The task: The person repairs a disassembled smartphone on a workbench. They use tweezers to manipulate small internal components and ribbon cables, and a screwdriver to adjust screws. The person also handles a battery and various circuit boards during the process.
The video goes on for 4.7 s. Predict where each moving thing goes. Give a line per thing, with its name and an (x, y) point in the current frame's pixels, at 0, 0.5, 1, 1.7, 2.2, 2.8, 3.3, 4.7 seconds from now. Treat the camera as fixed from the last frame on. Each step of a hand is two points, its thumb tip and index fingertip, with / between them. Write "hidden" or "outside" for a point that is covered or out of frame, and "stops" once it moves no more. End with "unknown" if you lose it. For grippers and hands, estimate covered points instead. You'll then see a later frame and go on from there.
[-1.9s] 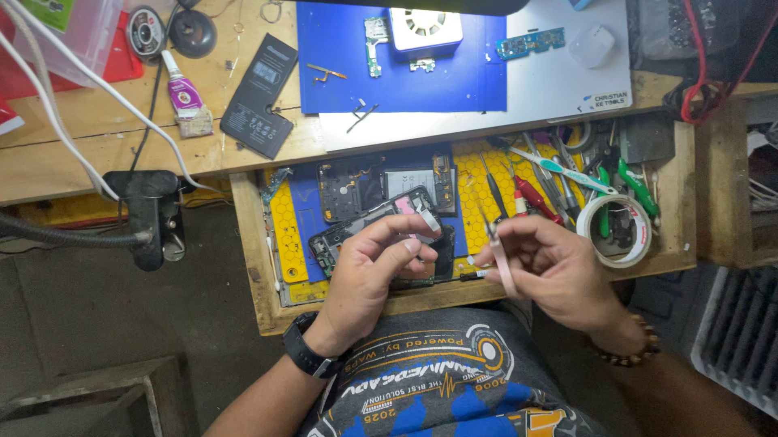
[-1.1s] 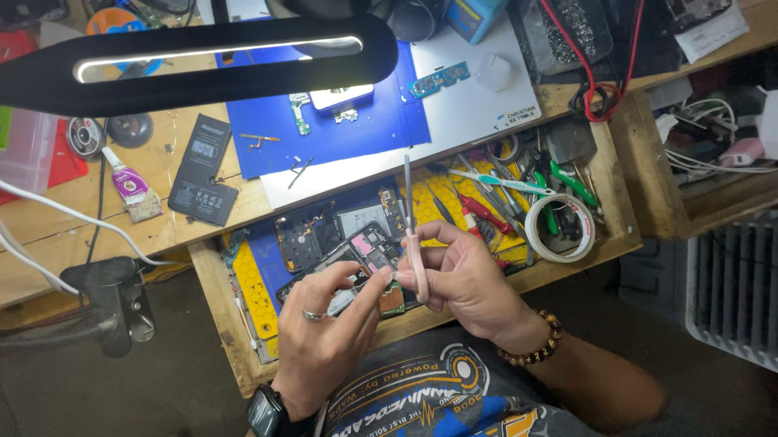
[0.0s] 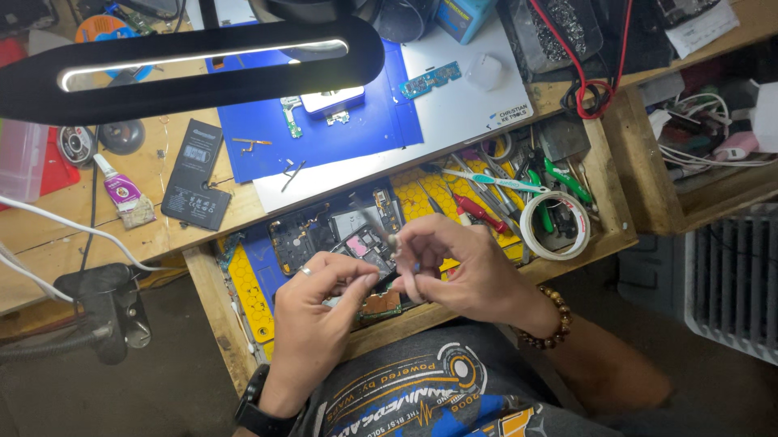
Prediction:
pink-handled scissors: (400, 257) (430, 286) (427, 288) (429, 289) (431, 288) (434, 296) (440, 294) (502, 210)
small piece of white tape: hidden (378, 238) (375, 255) (374, 266) (376, 267) (377, 271) (378, 271) hidden
left hand: (368, 280)/(369, 273) (372, 250)/(374, 235) (364, 262)/(349, 240) (367, 270)/(350, 243) (367, 271)/(349, 244) (371, 275)/(355, 243) (369, 276)/(356, 242) (425, 317)/(414, 247)
right hand: (399, 283)/(398, 240) (444, 322)/(416, 290) (438, 329)/(419, 291) (446, 325)/(424, 288) (447, 323)/(427, 289) (453, 340)/(425, 295) (472, 335)/(425, 299) (441, 281)/(436, 253)

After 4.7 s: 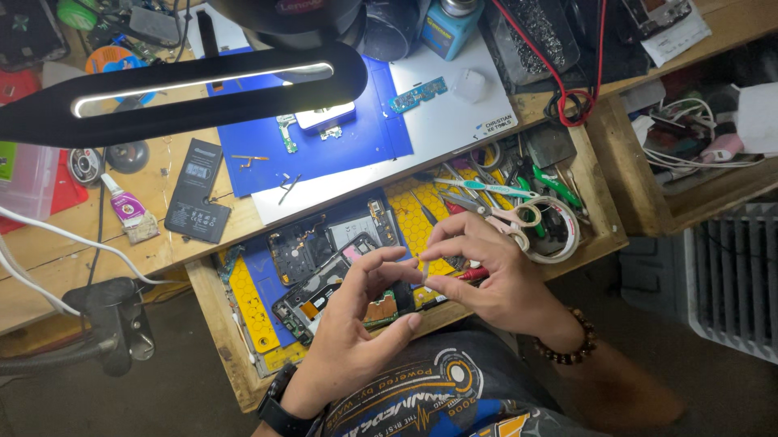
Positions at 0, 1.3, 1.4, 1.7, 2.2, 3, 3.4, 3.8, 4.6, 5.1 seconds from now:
pink-handled scissors: (496, 214) (496, 214) (496, 214) (496, 214) (496, 214) (496, 214) (492, 214) (487, 215) (461, 232) (461, 232)
left hand: (416, 322)/(403, 252) (395, 307)/(369, 241) (395, 307)/(369, 241) (396, 307)/(371, 240) (388, 301)/(361, 232) (375, 286)/(333, 228) (363, 280)/(330, 233) (331, 278)/(288, 231) (343, 280)/(299, 230) (349, 280)/(305, 228)
right hand: (431, 285)/(426, 258) (428, 20)/(450, 46) (419, 23)/(439, 55) (407, 28)/(424, 65) (417, 50)/(424, 62) (395, 248)/(394, 233) (438, 206)/(432, 200) (499, 212)/(500, 200) (492, 201)/(498, 195) (468, 205)/(482, 199)

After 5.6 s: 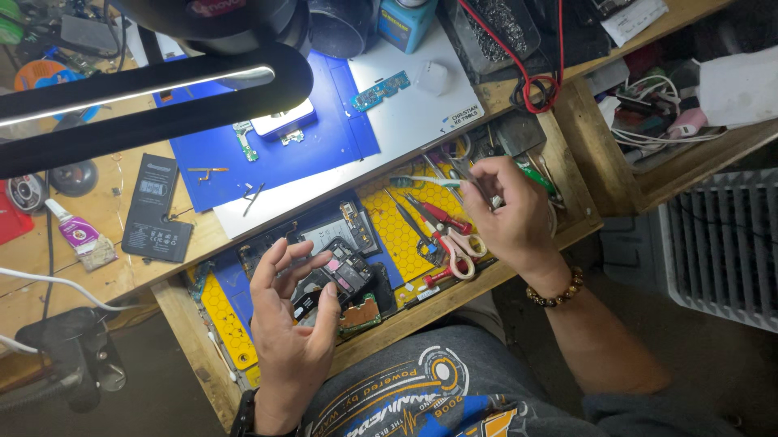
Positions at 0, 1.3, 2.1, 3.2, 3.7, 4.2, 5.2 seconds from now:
black phone frame with pink patch: (320, 284) (320, 284) (320, 284) (320, 284) (314, 286) (312, 297) (302, 306)
curved metal tweezers: (481, 191) (434, 243) (402, 253) (397, 253) (415, 255) (393, 271) (370, 292)
left hand: (332, 288)/(283, 240) (353, 274)/(333, 220) (355, 285)/(341, 230) (354, 283)/(341, 230) (322, 289)/(303, 254) (325, 331)/(276, 275) (296, 323)/(288, 309)
right hand: (463, 182)/(473, 173) (432, 255)/(431, 237) (409, 263)/(395, 245) (406, 260)/(393, 247) (419, 261)/(407, 251) (396, 274)/(385, 263) (369, 289)/(357, 277)

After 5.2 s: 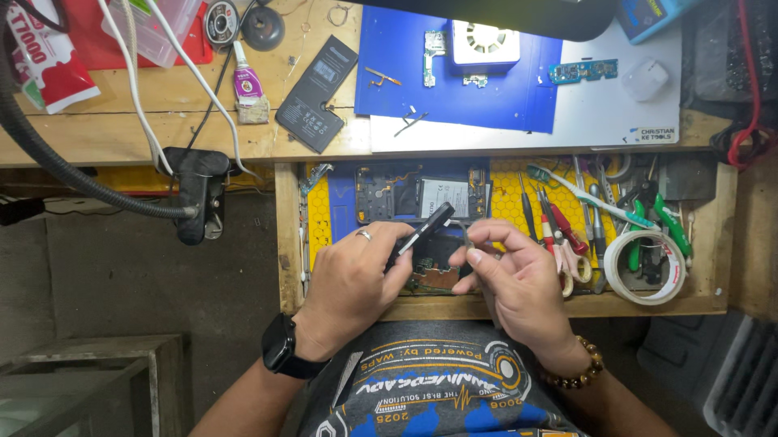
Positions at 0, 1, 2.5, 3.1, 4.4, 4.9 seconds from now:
black phone frame with pink patch: (410, 239) (411, 244) (418, 241) (434, 237) (437, 247) (434, 248)
curved metal tweezers: (474, 259) (450, 291) (455, 289) (518, 237) (503, 228) (501, 228)
left hand: (407, 251)/(408, 235) (410, 256)/(409, 232) (412, 260)/(429, 233) (414, 259)/(441, 233) (424, 257)/(445, 233) (422, 257)/(442, 234)
right hand: (475, 255)/(468, 239) (446, 273)/(445, 260) (449, 274)/(449, 257) (491, 242)/(505, 216) (473, 232)/(475, 218) (471, 233)/(472, 220)

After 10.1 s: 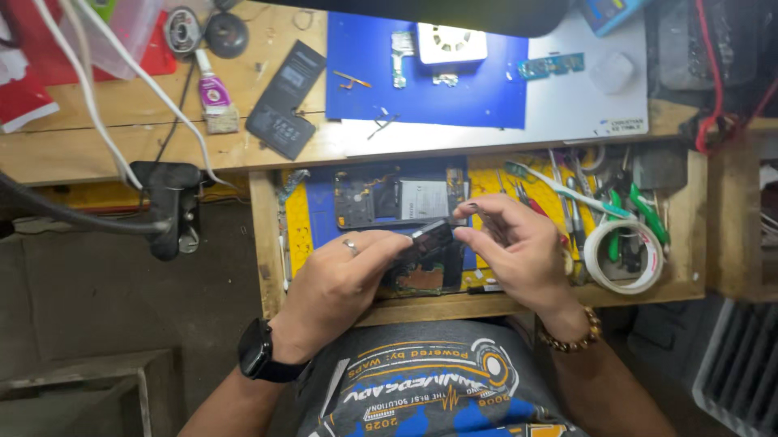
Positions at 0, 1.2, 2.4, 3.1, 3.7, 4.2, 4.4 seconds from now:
black phone frame with pink patch: (412, 248) (401, 237) stops
curved metal tweezers: (486, 222) (453, 232) (429, 237) stops
left hand: (388, 256)/(404, 240) (377, 264)/(404, 229) (374, 271)/(392, 241) stops
right hand: (459, 232)/(462, 205) (455, 241)/(451, 222) (440, 250)/(429, 231) stops

